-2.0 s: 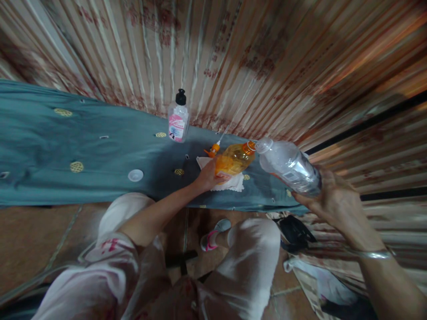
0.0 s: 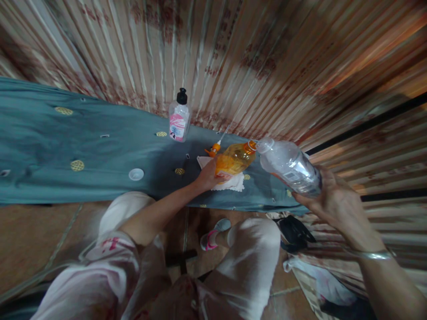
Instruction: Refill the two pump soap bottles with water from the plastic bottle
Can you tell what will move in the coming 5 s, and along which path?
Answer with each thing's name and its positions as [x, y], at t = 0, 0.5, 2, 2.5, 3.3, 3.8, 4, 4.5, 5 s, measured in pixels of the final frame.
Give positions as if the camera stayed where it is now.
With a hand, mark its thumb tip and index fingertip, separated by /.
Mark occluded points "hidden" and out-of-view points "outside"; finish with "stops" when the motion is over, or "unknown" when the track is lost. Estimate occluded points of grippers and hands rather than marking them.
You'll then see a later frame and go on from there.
large clear plastic water bottle: [290, 166] [290, 166] [289, 167] [289, 167] [289, 167] [289, 167] [289, 167] [288, 167] [279, 172]
left hand: [232, 179]/[229, 163] [232, 178]/[228, 162] [231, 179]/[229, 162] [230, 179]/[229, 163] [231, 179]/[228, 162] [232, 179]/[229, 163] [232, 179]/[229, 163] [233, 178]/[229, 161] [231, 181]/[223, 152]
right hand: [295, 189]/[315, 166] [296, 188]/[313, 165] [295, 188]/[312, 165] [294, 188]/[312, 165] [295, 188]/[312, 165] [294, 189]/[313, 166] [294, 188]/[313, 166] [290, 189]/[311, 168] [274, 194]/[293, 177]

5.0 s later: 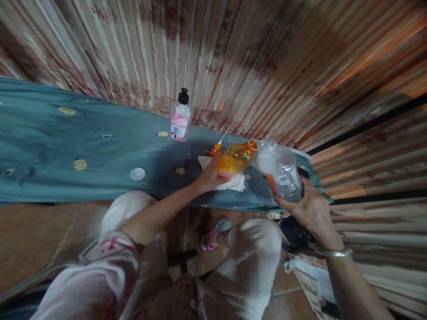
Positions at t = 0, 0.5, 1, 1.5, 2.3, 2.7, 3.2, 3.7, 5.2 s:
large clear plastic water bottle: [280, 172] [289, 182] [267, 205] [273, 202] [281, 188] [283, 192] [287, 192] [280, 191] [292, 187]
left hand: [232, 181]/[224, 152] [233, 183]/[220, 148] [267, 252]/[253, 193] [296, 237]/[277, 192] [290, 201]/[283, 186] [289, 200]/[280, 189] [269, 196]/[268, 182] unknown
right hand: [275, 194]/[294, 177] [267, 205]/[282, 198] [244, 231]/[255, 218] [273, 239]/[273, 218] [300, 211]/[285, 204] [301, 222]/[294, 211] [307, 221]/[293, 210] [302, 217]/[291, 207] [322, 204]/[309, 196]

